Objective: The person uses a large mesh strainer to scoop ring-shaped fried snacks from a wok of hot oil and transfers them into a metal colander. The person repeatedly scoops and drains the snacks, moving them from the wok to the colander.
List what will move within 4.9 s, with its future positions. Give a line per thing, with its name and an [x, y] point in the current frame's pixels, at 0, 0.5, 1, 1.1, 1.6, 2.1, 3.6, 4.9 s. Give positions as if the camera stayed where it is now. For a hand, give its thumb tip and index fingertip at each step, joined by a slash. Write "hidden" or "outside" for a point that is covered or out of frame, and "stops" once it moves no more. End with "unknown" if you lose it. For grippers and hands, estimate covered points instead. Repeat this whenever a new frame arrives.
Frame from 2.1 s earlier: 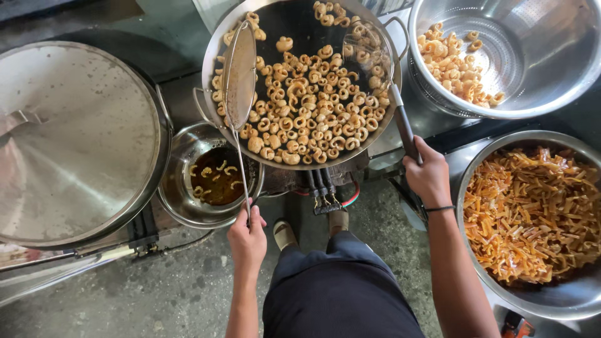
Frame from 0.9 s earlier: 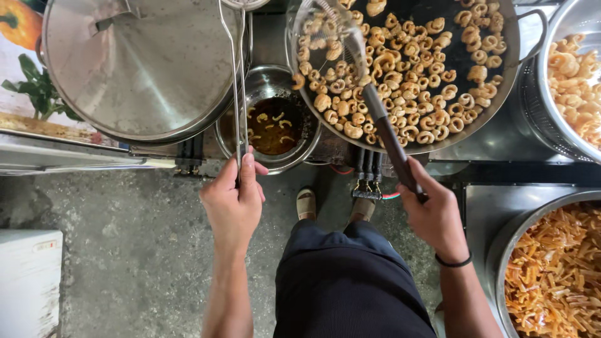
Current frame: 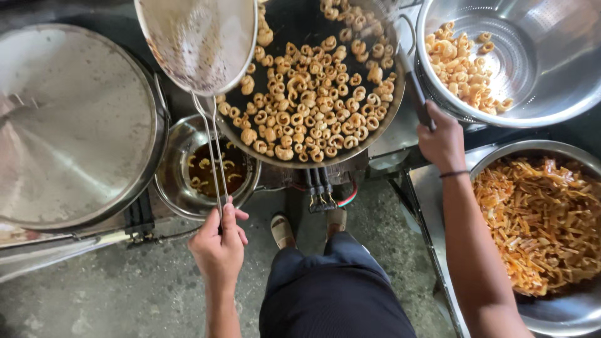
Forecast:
fine mesh strainer with wire handle: [197, 39] [205, 35] [204, 38] [203, 39] [177, 60] [125, 88] [189, 22] [152, 44]
wire spider skimmer with wooden handle: [376, 19] [372, 11] [369, 18] [366, 22] [296, 63] [210, 97] outside [225, 10]
left hand: [230, 206]/[234, 196] [239, 207]/[241, 197] [234, 206]/[241, 204] [231, 205]/[239, 204] [203, 213]/[209, 211] [169, 237]/[172, 224] [217, 166]/[222, 175] [201, 196]/[206, 199]
right hand: [422, 126]/[428, 100] [414, 112]/[421, 87] [407, 127]/[403, 108] [402, 133]/[398, 115] [361, 186]/[360, 155] [317, 212]/[317, 181] [389, 75]/[374, 47] [280, 103]/[276, 91]

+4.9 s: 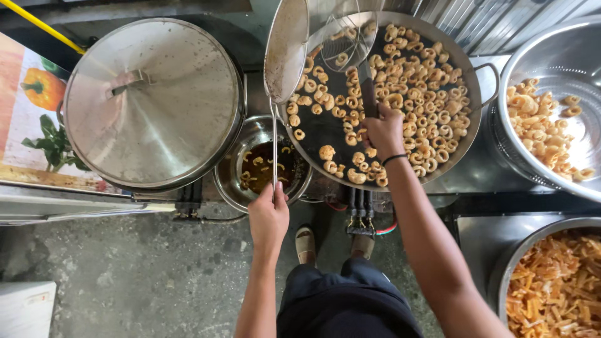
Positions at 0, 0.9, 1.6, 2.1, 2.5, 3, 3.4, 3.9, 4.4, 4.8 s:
fine mesh strainer with wire handle: [286, 49] [285, 43] [280, 62] [221, 68] [228, 65] [309, 55] [320, 68] [325, 90] [345, 94] [359, 78]
wire spider skimmer with wooden handle: [344, 34] [346, 57] [359, 76] [266, 110] [255, 121] [359, 79] [501, 69] [466, 92] [419, 111] [373, 107]
scoop of ring-shaped fried snacks: hidden hidden hidden hidden hidden hidden hidden hidden [399, 116] [373, 104]
left hand: [281, 184]/[282, 188] [261, 180]/[262, 190] [266, 184]/[268, 195] [236, 191]/[240, 190] [239, 189]/[242, 184] [289, 188]/[290, 199] [293, 174]/[293, 181] [296, 192]/[295, 200] [319, 192]/[317, 199] [331, 172]/[328, 180]
right hand: [365, 123]/[364, 111] [343, 131]/[345, 128] [402, 196]/[403, 172] [361, 213]/[353, 183] [354, 215]/[343, 187] [431, 210]/[434, 180] [531, 157]/[538, 135] [491, 189]/[503, 167] [429, 196]/[429, 182] [403, 175]/[402, 170]

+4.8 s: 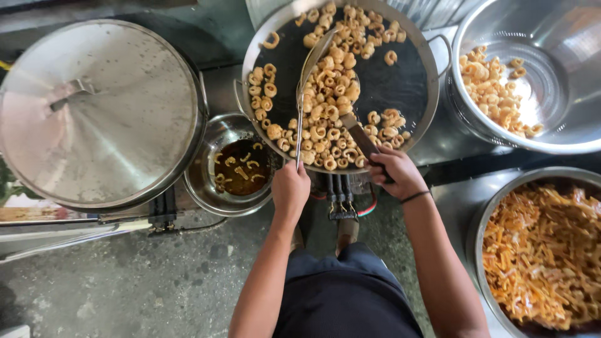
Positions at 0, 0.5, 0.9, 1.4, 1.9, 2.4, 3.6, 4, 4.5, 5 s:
fine mesh strainer with wire handle: [315, 61] [319, 24] [344, 66] [342, 60] [356, 32] [351, 70] [322, 44] [309, 59] [288, 78] [272, 84]
wire spider skimmer with wooden handle: [333, 89] [343, 71] [347, 72] [346, 68] [357, 47] [366, 78] [568, 61] [594, 74] outside [338, 6]
scoop of ring-shaped fried snacks: [333, 86] [341, 71] [345, 71] [344, 65] [356, 40] [363, 75] [561, 57] [512, 94] hidden hidden
left hand: [302, 162]/[300, 170] [293, 133]/[284, 138] [310, 156]/[298, 153] [313, 167]/[301, 157] [317, 173]/[305, 162] [318, 176]/[306, 167] [292, 188]/[284, 170] [287, 195]/[277, 183] [288, 209]/[287, 206] [290, 217]/[288, 211]
right hand: [373, 153]/[371, 149] [385, 166]/[374, 154] [384, 158]/[377, 146] [387, 178]/[378, 159] [378, 202]/[367, 179] [380, 198]/[367, 182] [523, 167]/[524, 160] [552, 174]/[559, 162] [468, 102]/[475, 73] [405, 69]/[399, 54]

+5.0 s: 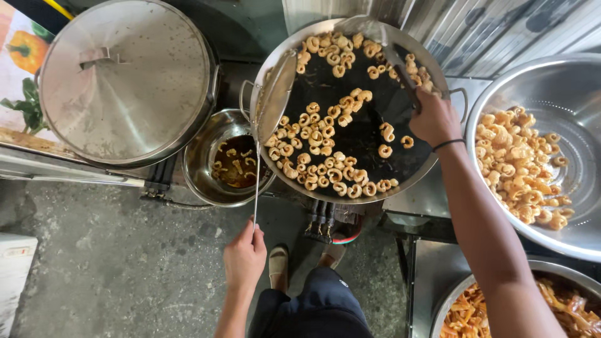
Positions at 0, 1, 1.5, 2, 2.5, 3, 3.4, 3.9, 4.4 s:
fine mesh strainer with wire handle: [274, 97] [258, 84] [273, 103] [283, 93] [286, 58] [312, 68] [322, 73] [332, 39] [333, 21]
wire spider skimmer with wooden handle: [361, 34] [411, 79] [364, 115] [326, 116] [318, 97] [323, 81] [321, 84] [330, 52] [328, 28]
scoop of ring-shaped fried snacks: hidden hidden [352, 115] [326, 109] [321, 87] [326, 80] [327, 75] [335, 43] [336, 20]
left hand: [258, 227]/[258, 220] [241, 183]/[241, 187] [257, 203]/[257, 205] [270, 193]/[269, 197] [259, 165]/[258, 163] [273, 170]/[268, 156] [283, 182]/[274, 167] [270, 158]/[263, 141] [245, 127]/[236, 101]
right hand: [416, 110]/[414, 94] [448, 164]/[453, 151] [377, 202]/[378, 200] [341, 192]/[341, 188] [351, 179]/[347, 173] [353, 181]/[352, 170] [348, 199]/[345, 184] [350, 199]/[343, 183] [333, 178]/[318, 154]

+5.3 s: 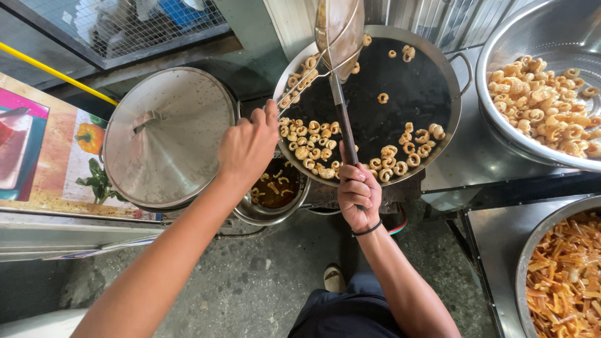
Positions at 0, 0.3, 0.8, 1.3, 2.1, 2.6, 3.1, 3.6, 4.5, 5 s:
fine mesh strainer with wire handle: [339, 34] [341, 42] [371, 38] [354, 62] [351, 78] [346, 90] [318, 108] [306, 110] [281, 101] [270, 99]
wire spider skimmer with wooden handle: [332, 39] [337, 50] [372, 46] [356, 69] [510, 75] outside [490, 37] [419, 50] [320, 96] [385, 79]
scoop of ring-shaped fried snacks: [337, 37] [340, 44] [374, 42] [357, 65] [509, 73] [555, 116] hidden hidden hidden hidden
left hand: [264, 121]/[264, 100] [276, 134]/[270, 123] [329, 161]/[316, 146] [325, 174]/[314, 161] [323, 204]/[316, 185] [322, 210]/[315, 195] [313, 221]/[309, 206] [304, 224]/[301, 213] [288, 213]/[284, 200] [269, 193]/[270, 185]
right hand: [361, 164]/[342, 143] [371, 169]/[359, 159] [420, 184]/[410, 163] [409, 192]/[399, 171] [526, 208]/[515, 217] outside [541, 163]/[546, 138] [449, 134]/[459, 116] [407, 123]/[390, 103] [475, 151]/[478, 125]

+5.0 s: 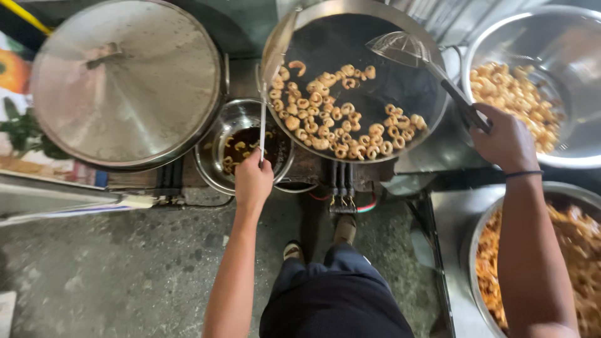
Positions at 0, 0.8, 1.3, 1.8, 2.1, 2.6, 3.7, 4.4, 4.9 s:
fine mesh strainer with wire handle: [278, 47] [309, 76] [307, 84] [299, 84] [302, 90] [325, 89] [357, 53] [360, 54] [356, 79]
wire spider skimmer with wooden handle: [399, 49] [425, 93] [397, 107] [380, 123] [362, 128] [342, 107] [359, 64] [367, 64] [363, 84]
scoop of ring-shaped fried snacks: hidden hidden [380, 117] [367, 122] [354, 124] [341, 105] [356, 59] [361, 60] [357, 82]
left hand: [266, 157]/[265, 149] [289, 179]/[288, 169] [295, 181]/[290, 169] [294, 192]/[289, 180] [304, 191]/[298, 180] [321, 183]/[318, 180] [323, 166]/[311, 150] stops
right hand: [474, 130]/[477, 106] [470, 177]/[474, 162] [445, 181]/[442, 173] [439, 192]/[431, 185] [411, 196]/[401, 190] [374, 179]/[366, 174] [400, 182]/[389, 159] [404, 174]/[393, 153] [402, 180]/[394, 161]

